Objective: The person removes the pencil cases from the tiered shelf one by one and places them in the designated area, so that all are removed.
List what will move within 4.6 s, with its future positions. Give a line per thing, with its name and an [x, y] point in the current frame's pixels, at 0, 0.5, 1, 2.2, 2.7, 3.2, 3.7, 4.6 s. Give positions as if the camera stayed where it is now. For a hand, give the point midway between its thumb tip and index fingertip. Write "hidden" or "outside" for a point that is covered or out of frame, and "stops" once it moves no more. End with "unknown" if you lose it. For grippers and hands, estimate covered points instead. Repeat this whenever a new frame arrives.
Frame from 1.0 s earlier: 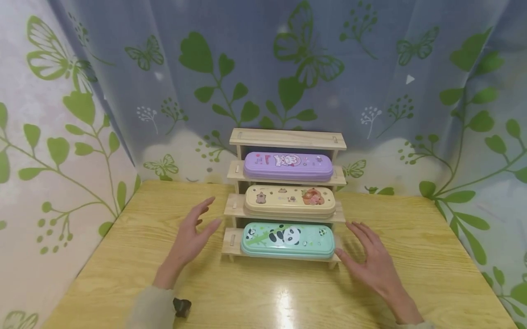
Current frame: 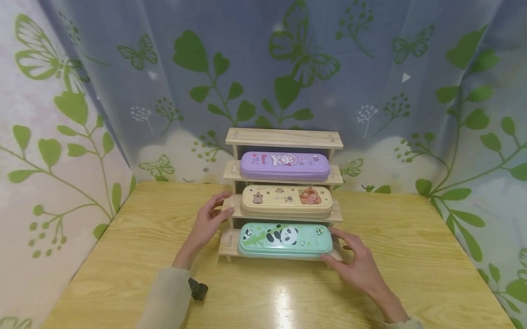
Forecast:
mint green panda pencil case: [285, 239] [285, 240] [282, 243] [292, 251] [312, 253] [328, 256] [346, 255] [390, 250]
right hand: [322, 238] [319, 240] [317, 244] [323, 251] [342, 255] [359, 260] [377, 259] [422, 259]

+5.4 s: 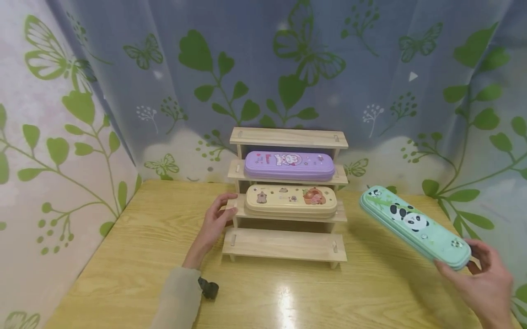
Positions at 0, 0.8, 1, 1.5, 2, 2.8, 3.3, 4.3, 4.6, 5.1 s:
mint green panda pencil case: [413, 227] [395, 221] [389, 218] [378, 218] [372, 220] [364, 221] stops
right hand: [441, 246] [411, 235] [403, 231] [387, 234] [377, 238] [374, 238] [382, 225] [347, 211] [339, 205] [329, 201]

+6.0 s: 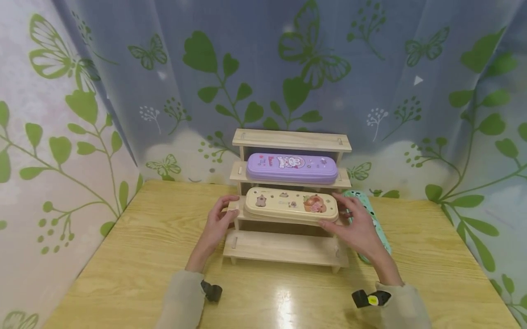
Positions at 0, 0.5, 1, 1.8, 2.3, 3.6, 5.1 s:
cream yellow cartoon pencil case: [291, 204] [294, 207] [299, 210] [316, 216] [335, 218] [385, 216] [427, 214]
right hand: [323, 206] [323, 211] [325, 213] [341, 218] [362, 222] [413, 227] [443, 229]

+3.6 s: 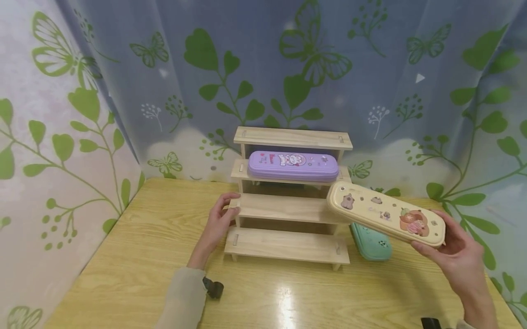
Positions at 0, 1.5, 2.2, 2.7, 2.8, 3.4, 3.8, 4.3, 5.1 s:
cream yellow cartoon pencil case: [385, 214] [429, 212] [428, 219] [430, 225] [430, 225] [422, 224] [411, 222] [406, 224] [406, 224]
right hand: [413, 225] [444, 227] [440, 227] [448, 232] [450, 233] [437, 236] [420, 237] [413, 239] [417, 224]

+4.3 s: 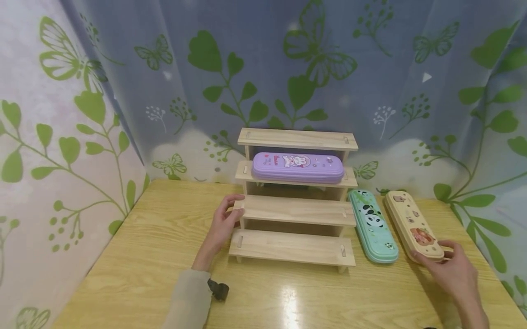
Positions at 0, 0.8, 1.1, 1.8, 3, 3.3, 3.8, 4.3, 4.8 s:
right hand: [420, 241] [424, 226] [410, 219] [381, 210] [349, 183] [344, 175] [336, 169] [328, 168] [325, 171]

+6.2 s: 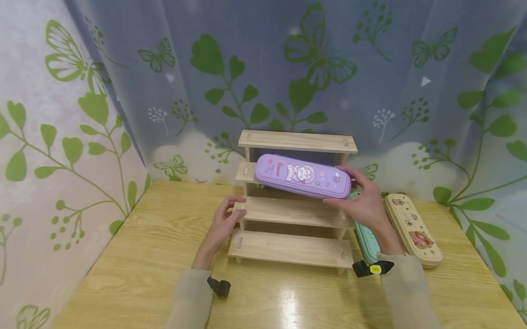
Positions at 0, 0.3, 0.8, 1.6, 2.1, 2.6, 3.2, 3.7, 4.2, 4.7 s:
purple bunny pencil case: [302, 176] [306, 178] [317, 181] [348, 176] [368, 175] [391, 180] [416, 191] [439, 201] [456, 214] [468, 221]
right hand: [328, 183] [332, 186] [342, 188] [374, 191] [394, 194] [413, 201] [434, 211] [455, 221] [469, 228] [484, 235]

